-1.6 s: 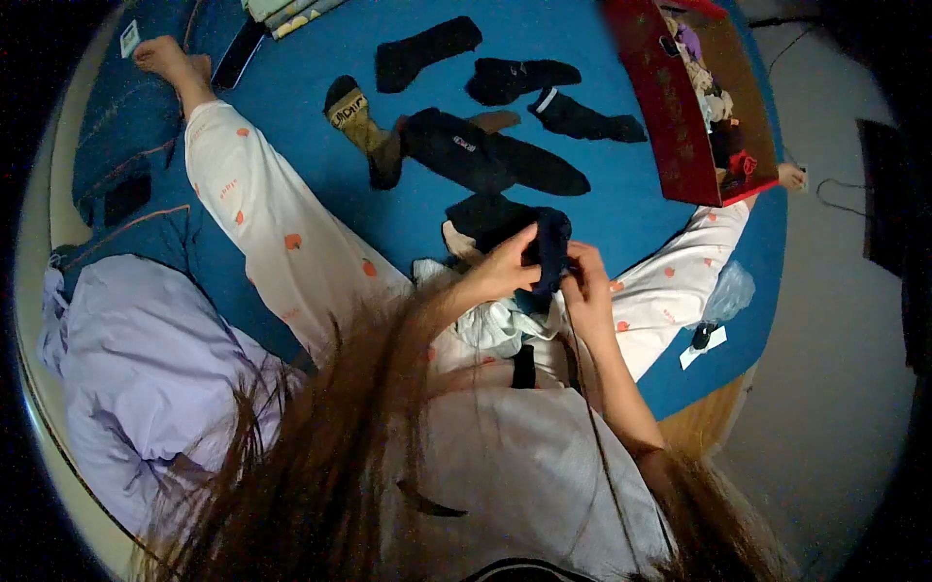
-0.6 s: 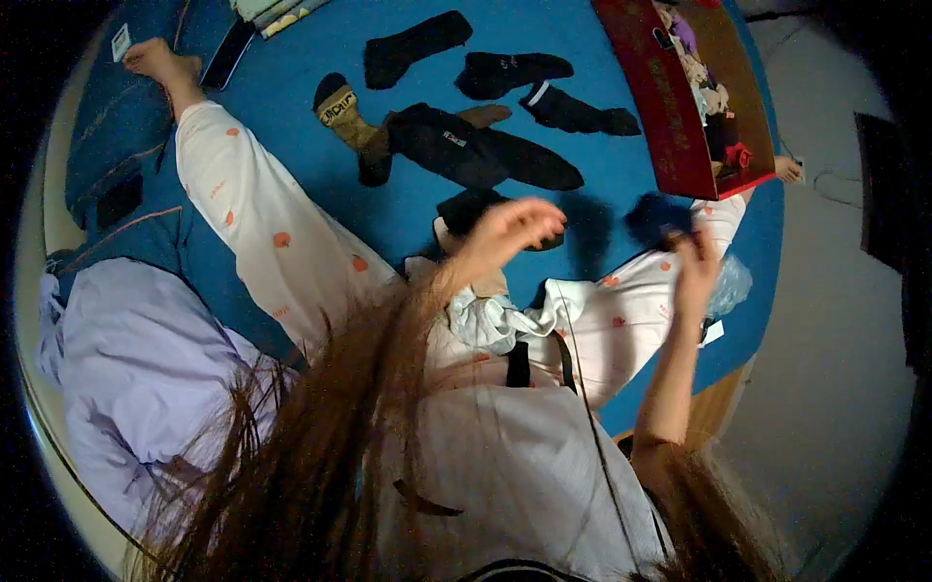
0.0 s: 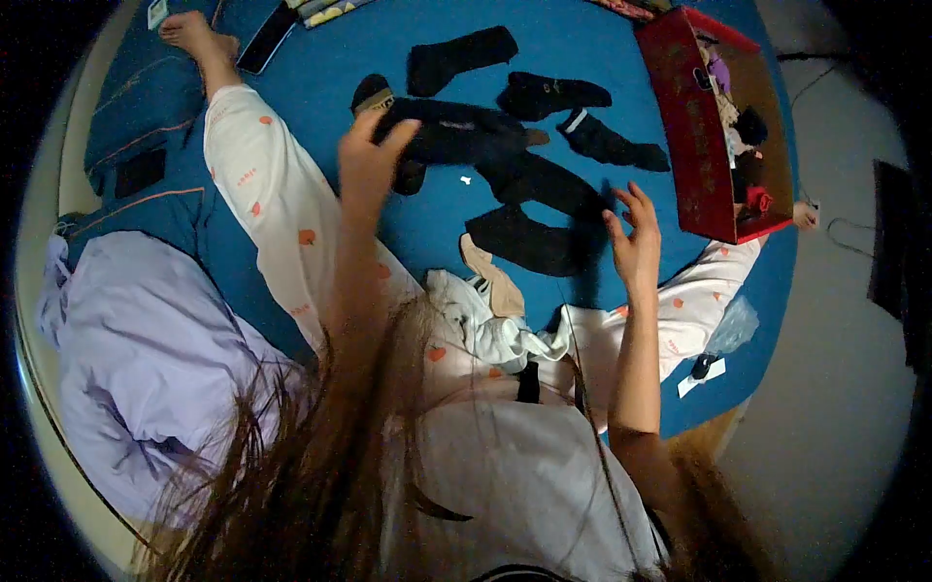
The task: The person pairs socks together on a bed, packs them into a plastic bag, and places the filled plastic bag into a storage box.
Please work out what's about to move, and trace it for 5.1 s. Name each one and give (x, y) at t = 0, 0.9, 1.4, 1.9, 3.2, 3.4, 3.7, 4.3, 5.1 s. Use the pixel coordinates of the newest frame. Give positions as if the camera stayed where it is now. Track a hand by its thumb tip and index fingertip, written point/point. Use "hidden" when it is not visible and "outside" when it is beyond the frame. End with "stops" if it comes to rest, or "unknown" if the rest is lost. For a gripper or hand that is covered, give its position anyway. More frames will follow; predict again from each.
black ankle sock with small logo: (454, 134) (619, 258) (625, 267) (590, 289) (619, 329) (625, 300) (612, 272) (603, 251) (614, 250)
black sock with white lettering: (527, 243) (527, 243) (527, 243) (527, 243) (527, 243) (527, 243) (527, 243) (546, 246) (669, 384)
left hand: (414, 122)/(405, 115) (488, 206)/(484, 195) (575, 261)/(573, 245) (566, 272)/(566, 235) (594, 330)/(600, 336) (582, 291)/(584, 296) (577, 256)/(577, 247) (496, 225)/(497, 211) (572, 367)/(584, 348)
right hand: (613, 211)/(621, 192) (656, 250)/(651, 243) (674, 271)/(659, 257) (619, 278)/(597, 264) (686, 298)/(675, 294) (690, 286)/(679, 281) (685, 267)/(674, 261) (656, 259)/(660, 245) (590, 334)/(585, 295)

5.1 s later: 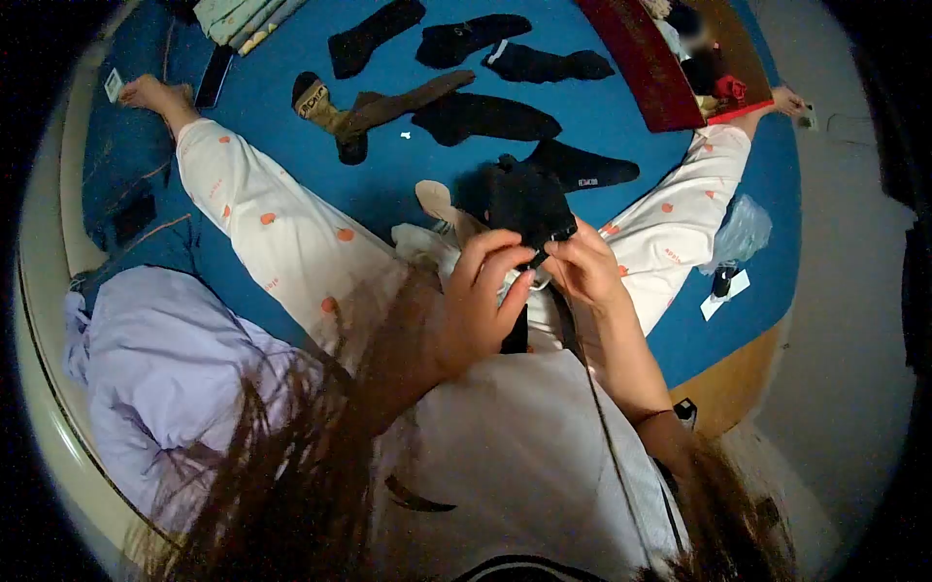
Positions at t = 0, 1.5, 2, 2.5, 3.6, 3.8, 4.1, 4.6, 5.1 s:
black sock with white lettering: (527, 204) (571, 249) (553, 240) (505, 231) (529, 203) (528, 198) (597, 195) (585, 112) (587, 117)
plain black ankle sock: (485, 118) (485, 118) (485, 118) (485, 118) (485, 118) (485, 118) (485, 118) (485, 115) (464, 130)
left hand: (525, 277)/(528, 250) (535, 233)/(539, 193) (541, 249)/(537, 223) (499, 226)/(503, 196) (498, 194)/(528, 200) (507, 184)/(530, 198) (525, 196)/(534, 209) (438, 116)/(425, 100) (408, 143)/(408, 126)
right hand: (545, 242)/(530, 203) (568, 257)/(566, 226) (579, 219)/(580, 196) (531, 232)/(524, 202) (533, 167)/(510, 162) (555, 175)/(546, 182) (684, 155)/(666, 156) (576, 140)/(586, 121) (617, 136)/(632, 129)

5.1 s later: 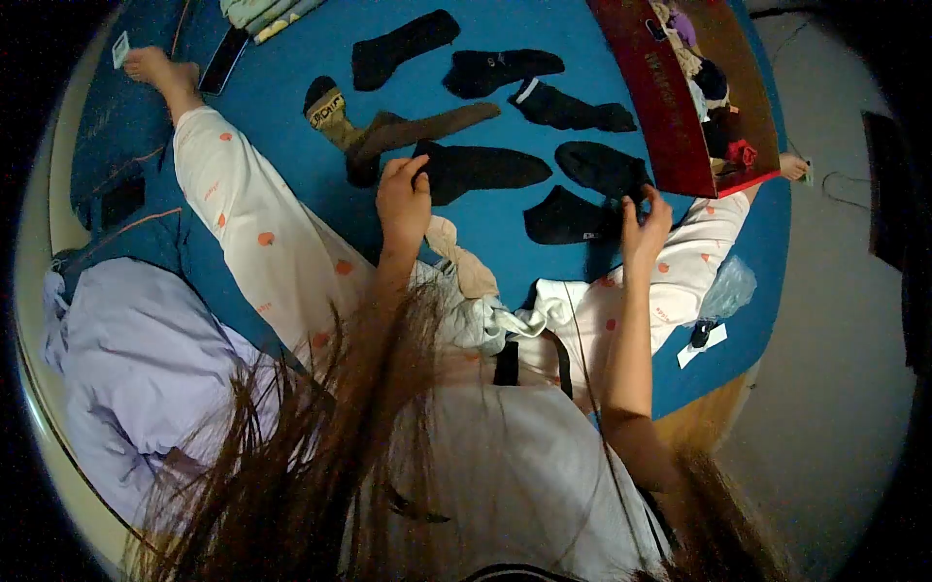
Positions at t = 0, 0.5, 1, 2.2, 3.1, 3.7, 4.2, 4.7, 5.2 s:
black sock with white lettering: (601, 169) (698, 200) (592, 157) stops
black crew sock: (403, 48) (403, 48) (403, 48) (552, 218) (550, 238) (551, 310) (533, 256) (539, 220) (533, 214)
olive sock with lettering: (333, 124) (333, 124) (333, 124) (333, 124) (333, 124) (333, 124) (333, 124) (324, 118) (259, 138)
left hand: (422, 175)/(424, 156) (409, 170)/(416, 160) (362, 64)/(338, 58) (514, 218)/(523, 201) (525, 252)/(523, 226) (517, 307)/(546, 296) (509, 268)/(501, 270) (344, 137)/(324, 122) (248, 144)/(219, 116)
right hand: (630, 197)/(645, 191) (732, 200)/(730, 206) (568, 167)/(576, 154) (614, 234)/(591, 228) (576, 263)/(587, 214) (524, 274)/(516, 256) (579, 237)/(576, 249) (578, 207)/(590, 195) (554, 237)/(570, 199)

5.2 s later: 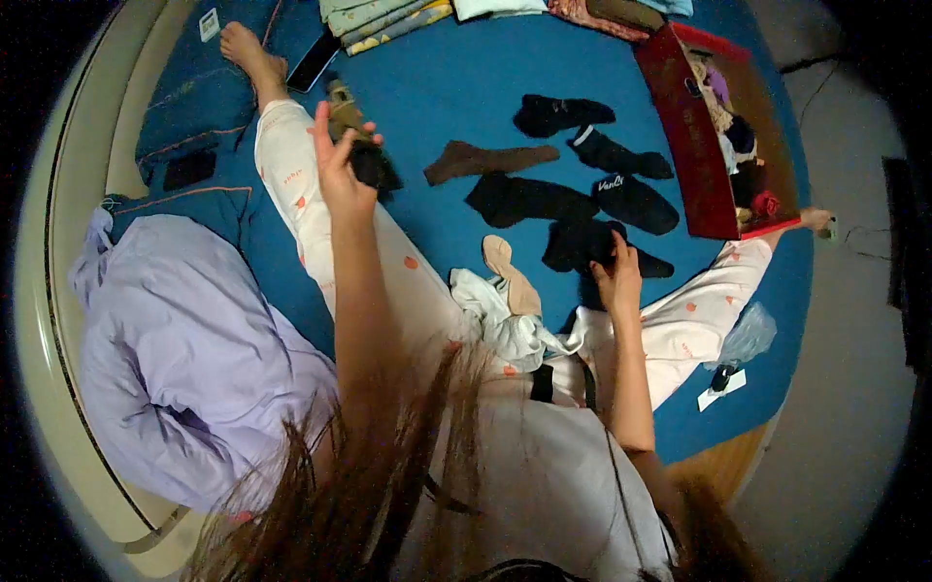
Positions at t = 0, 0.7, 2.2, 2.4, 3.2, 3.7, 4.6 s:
black crew sock: (581, 244) (586, 263) (596, 257) (592, 257) (553, 290) stops
olive sock with lettering: (355, 134) (487, 246) (513, 165) (514, 142) (542, 197) stops
bunch of white and beige socks: (501, 311) (519, 325) (549, 239) (554, 239) (590, 246) stops
clear plastic bag: (747, 335) (747, 335) (747, 335) (747, 335) (750, 339) (781, 336) (680, 239)
left hand: (352, 134)/(326, 104) (499, 303)/(506, 258) (516, 221)/(533, 180) (511, 217)/(525, 167) (543, 248)/(561, 215) (574, 226)/(577, 191) (620, 209)/(600, 153)
right hand: (597, 267)/(614, 234) (603, 295)/(611, 275) (606, 284)/(645, 235) (611, 270)/(628, 238) (740, 352)/(752, 363) (779, 363)/(776, 339) (702, 309)/(691, 343)

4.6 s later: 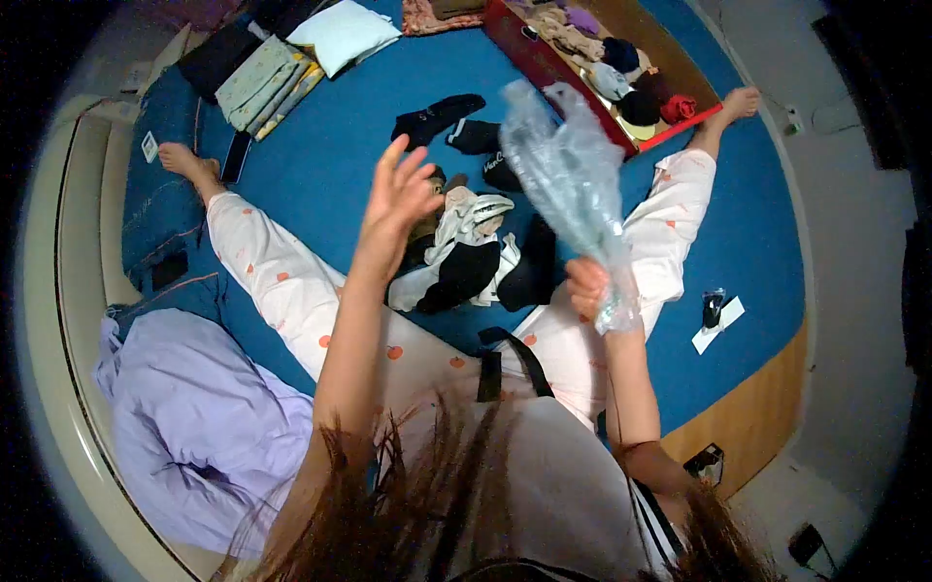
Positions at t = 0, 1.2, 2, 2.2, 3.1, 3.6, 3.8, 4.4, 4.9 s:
black sock with white lettering: (502, 172) (502, 172) (502, 172) (502, 172) (502, 172) (502, 172) (502, 172) (521, 170) (452, 136)
black sock with small grey marks: (435, 119) (435, 119) (435, 119) (435, 119) (435, 119) (435, 119) (435, 119) (435, 119) (418, 134)
black sock with white cuff stripe: (476, 137) (476, 137) (476, 137) (476, 137) (476, 137) (476, 137) (476, 137) (488, 136) (440, 135)
clear plastic bag: (568, 182) (470, 233) (374, 164) (384, 206) (300, 271) (226, 217) (238, 218) (247, 232) (236, 241)
small black bundle: (712, 308) (712, 308) (712, 308) (712, 308) (712, 308) (720, 286) (739, 193) hidden hidden
left hand: (420, 179)/(407, 142) (483, 379)/(481, 374) (348, 271)/(329, 195) (316, 285)/(314, 228) (170, 312)/(172, 287) (192, 244)/(192, 229) (217, 243)/(227, 240) (207, 254)/(215, 249) (205, 281)/(214, 268)
right hand: (609, 239)/(610, 281) (429, 188)/(458, 140) (353, 241)/(342, 209) (393, 201)/(414, 141) (703, 252)/(716, 241) (719, 284)/(725, 281) (741, 195)/(748, 175) (526, 168)/(529, 124) (443, 132)/(423, 108)

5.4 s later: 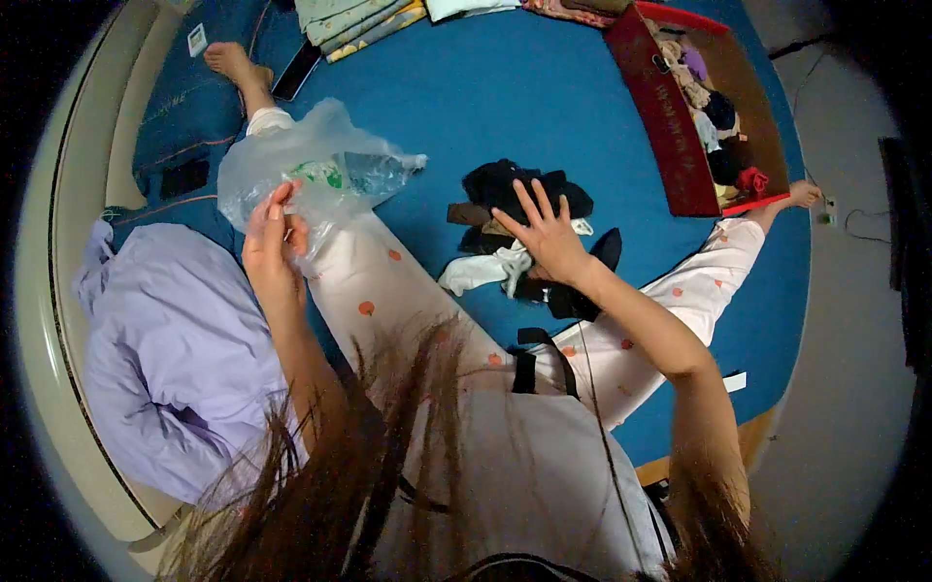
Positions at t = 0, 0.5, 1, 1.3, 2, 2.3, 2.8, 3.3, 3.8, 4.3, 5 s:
black ankle sock with small logo: (597, 269) (597, 269) (597, 269) (597, 269) (568, 274) (505, 163) hidden hidden hidden hidden hidden
brown sock: (467, 214) (504, 187) hidden hidden hidden hidden hidden hidden hidden hidden hidden
bunch of white and beige socks: (498, 265) (505, 256) (448, 216) (464, 138) (467, 150) (460, 148) (450, 146) (489, 203) (499, 231) hidden hidden
clear plastic bag: (313, 175) (337, 199) (418, 214) (471, 125) (479, 151) (484, 143) (462, 146) (493, 217) (521, 252) (535, 304) (501, 301)
left hand: (272, 206)/(288, 184) (298, 228)/(308, 199) (489, 381)/(525, 354) (427, 245)/(442, 193) (434, 216)/(435, 173) (452, 231)/(452, 183) (315, 151)/(339, 95) (388, 267)/(392, 246) (403, 337)/(394, 300) (552, 338)/(554, 331) (513, 359)/(522, 358)
right hand: (532, 263)/(497, 211) (536, 244)/(541, 200) (418, 202)/(405, 167) (496, 108)/(503, 91) (559, 274)/(563, 253) (504, 160)/(495, 116) (594, 112)/(600, 88) (595, 204)/(605, 171) (622, 316)/(621, 308) (578, 362)/(575, 333) (546, 316)/(533, 297)

